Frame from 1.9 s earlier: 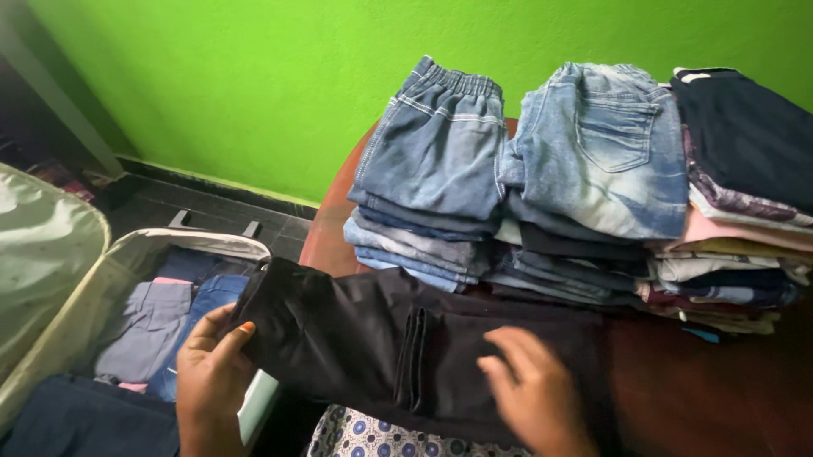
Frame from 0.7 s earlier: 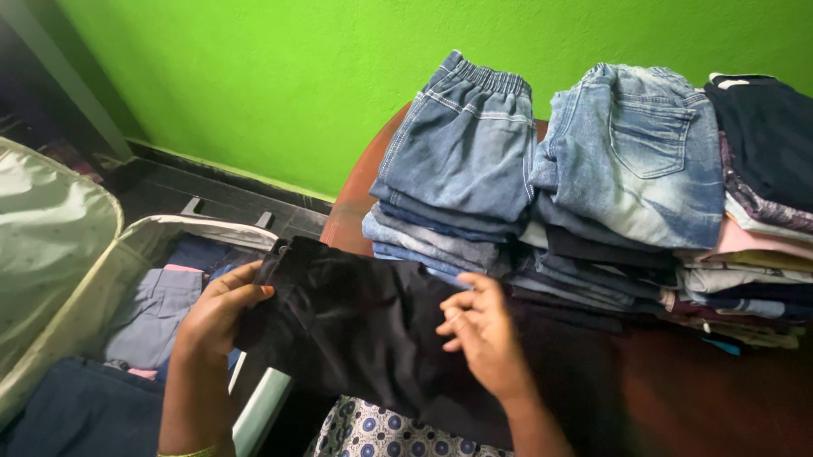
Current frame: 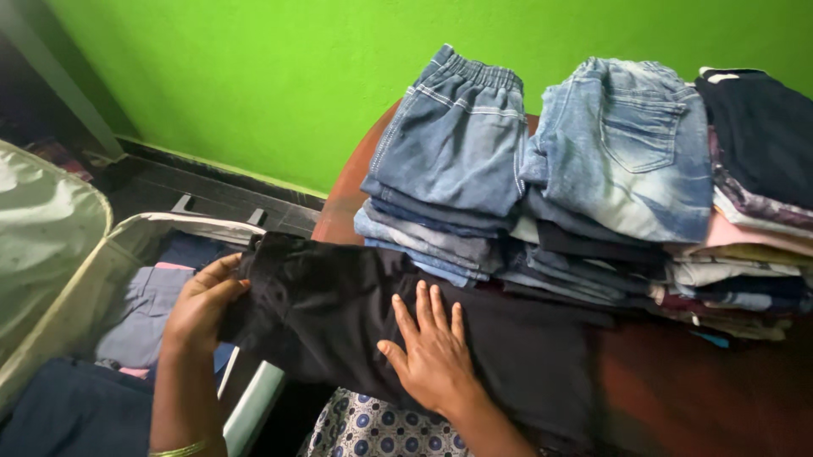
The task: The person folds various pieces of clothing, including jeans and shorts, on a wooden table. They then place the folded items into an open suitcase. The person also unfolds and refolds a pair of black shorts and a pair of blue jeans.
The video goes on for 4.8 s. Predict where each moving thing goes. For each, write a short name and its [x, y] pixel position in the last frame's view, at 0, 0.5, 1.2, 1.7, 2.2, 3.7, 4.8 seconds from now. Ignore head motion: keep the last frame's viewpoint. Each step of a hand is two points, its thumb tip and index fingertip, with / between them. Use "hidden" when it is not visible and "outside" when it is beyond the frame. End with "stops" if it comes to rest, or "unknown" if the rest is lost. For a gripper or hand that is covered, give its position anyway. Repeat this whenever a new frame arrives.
black trousers: [404, 338] [418, 342] [421, 343] [421, 348] [418, 345] [430, 349] [378, 284]
left hand: [243, 285]/[250, 260] [438, 353]/[427, 301] [475, 363]/[461, 311] [361, 281]/[325, 234] [330, 285]/[298, 243] [419, 347]/[411, 296] [486, 297]/[498, 288]
right hand: [382, 344]/[399, 296] [441, 362]/[445, 315] [484, 357]/[488, 319] [484, 354]/[486, 317] [482, 354]/[485, 317] [534, 389]/[555, 343] [482, 326]/[489, 288]

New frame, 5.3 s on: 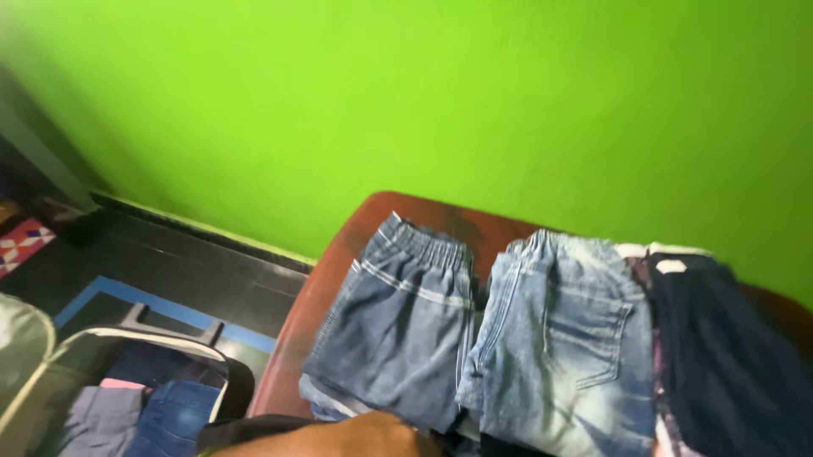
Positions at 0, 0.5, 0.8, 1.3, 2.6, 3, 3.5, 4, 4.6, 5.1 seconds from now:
black trousers: [260, 432] [353, 456] outside outside outside outside outside outside outside outside
left hand: outside/[429, 449] outside outside outside/[198, 446] outside outside outside outside outside outside
right hand: outside/[435, 441] outside outside outside outside outside outside outside outside outside

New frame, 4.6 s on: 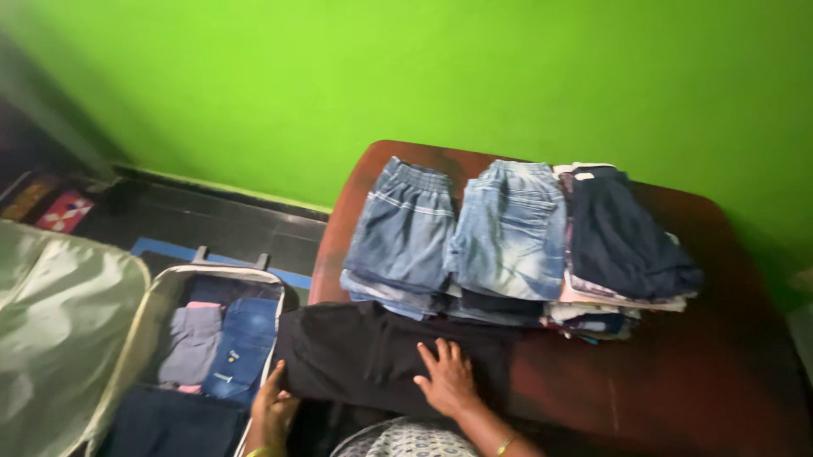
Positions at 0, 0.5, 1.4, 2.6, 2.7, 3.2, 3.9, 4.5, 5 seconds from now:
black trousers: [394, 358] [390, 349] [398, 355] [436, 358] [436, 358] [432, 359] [414, 370] [522, 212] [530, 208]
left hand: [276, 354]/[284, 370] [279, 340]/[278, 343] [323, 355]/[303, 336] [415, 374]/[404, 335] [414, 374]/[402, 336] [392, 348]/[366, 322] [375, 364]/[384, 349] [481, 262]/[479, 258] [482, 255]/[472, 220]
right hand: [418, 379]/[421, 345] [426, 371]/[431, 341] [480, 359]/[504, 344] [414, 370]/[428, 333] [422, 371]/[440, 334] [461, 367]/[510, 353] [450, 380]/[491, 342] [546, 168]/[533, 122] [547, 191]/[561, 148]

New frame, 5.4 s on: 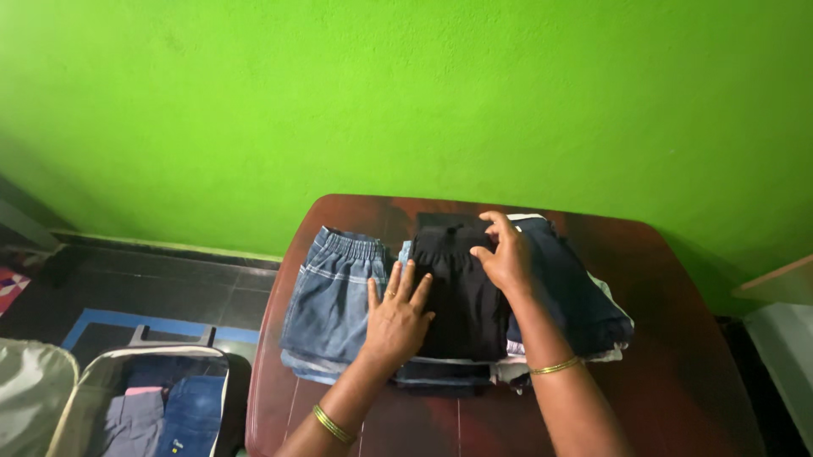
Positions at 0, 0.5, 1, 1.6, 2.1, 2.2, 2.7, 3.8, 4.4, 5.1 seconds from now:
left hand: [432, 316]/[426, 274] [425, 311]/[421, 268] [435, 311]/[431, 266] [454, 312]/[447, 265] [451, 313]/[444, 267] stops
right hand: [472, 253]/[485, 217] [420, 297]/[438, 262] [489, 354]/[491, 353] [487, 362]/[504, 362] [507, 361]/[510, 362] [529, 361]/[529, 361] [486, 353]/[494, 354] [485, 348]/[487, 350] [479, 357]/[484, 352] [506, 365]/[507, 370]

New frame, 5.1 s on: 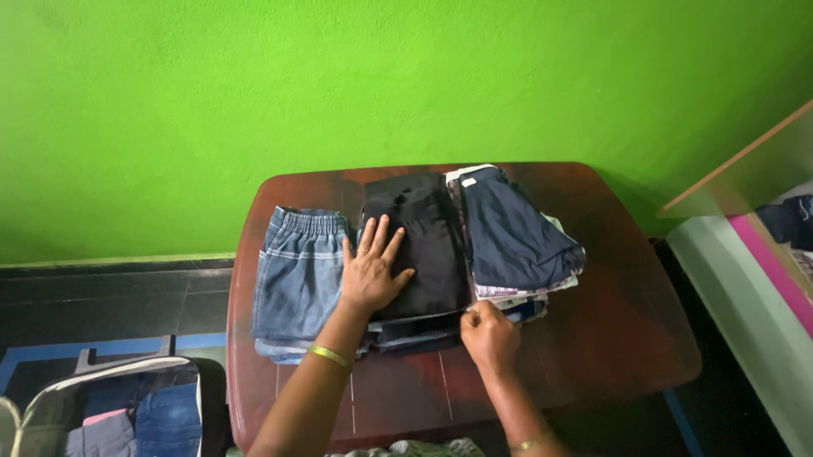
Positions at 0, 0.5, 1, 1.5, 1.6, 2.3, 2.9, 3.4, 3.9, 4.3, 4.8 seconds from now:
left hand: [411, 274]/[399, 228] [411, 274]/[398, 227] [413, 270]/[398, 220] [422, 268]/[404, 218] [424, 265]/[409, 214] [435, 239]/[413, 193] [394, 257]/[370, 219] [327, 245]/[300, 217] [363, 241]/[342, 210] [378, 275]/[362, 240] [234, 371]/[183, 361]
right hand: [472, 308]/[474, 312] [447, 264]/[453, 231] [415, 216]/[421, 185] [422, 216]/[427, 179] [449, 208]/[453, 170] [478, 239]/[486, 204] [396, 246]/[403, 207] [374, 250]/[381, 212] [375, 255]/[379, 220] [381, 258]/[389, 223] [245, 369]/[230, 323]

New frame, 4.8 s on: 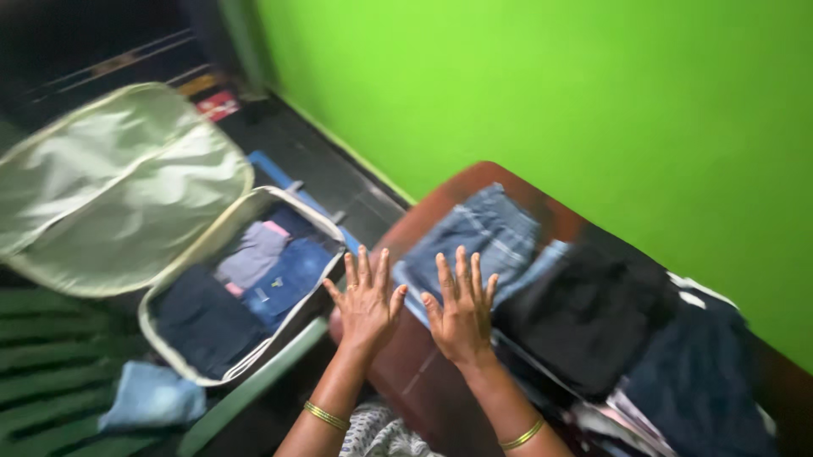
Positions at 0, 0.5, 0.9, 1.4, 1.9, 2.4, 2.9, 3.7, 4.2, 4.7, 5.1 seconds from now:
blue jeans with yellow label: [287, 282] [287, 282] [287, 282] [287, 282] [287, 282] [289, 281] [290, 270] [267, 257] [302, 199] [391, 180] [337, 191]
left hand: [406, 287]/[384, 251] [270, 294]/[241, 272] [259, 272]/[232, 250] [285, 282]/[262, 262] [297, 299]/[276, 277] [299, 293]/[275, 283] [280, 285]/[274, 298] [247, 239]/[245, 229] [261, 166]/[262, 144] [313, 143]/[323, 112] [267, 123]/[284, 109]
right hand: [424, 294]/[441, 254] [315, 279]/[319, 244] [294, 267]/[300, 234] [321, 284]/[325, 255] [326, 280]/[335, 249] [315, 278]/[323, 261] [277, 304]/[279, 293] [296, 289]/[295, 275] [331, 270]/[332, 254] [355, 250]/[366, 241] [439, 296]/[443, 286]

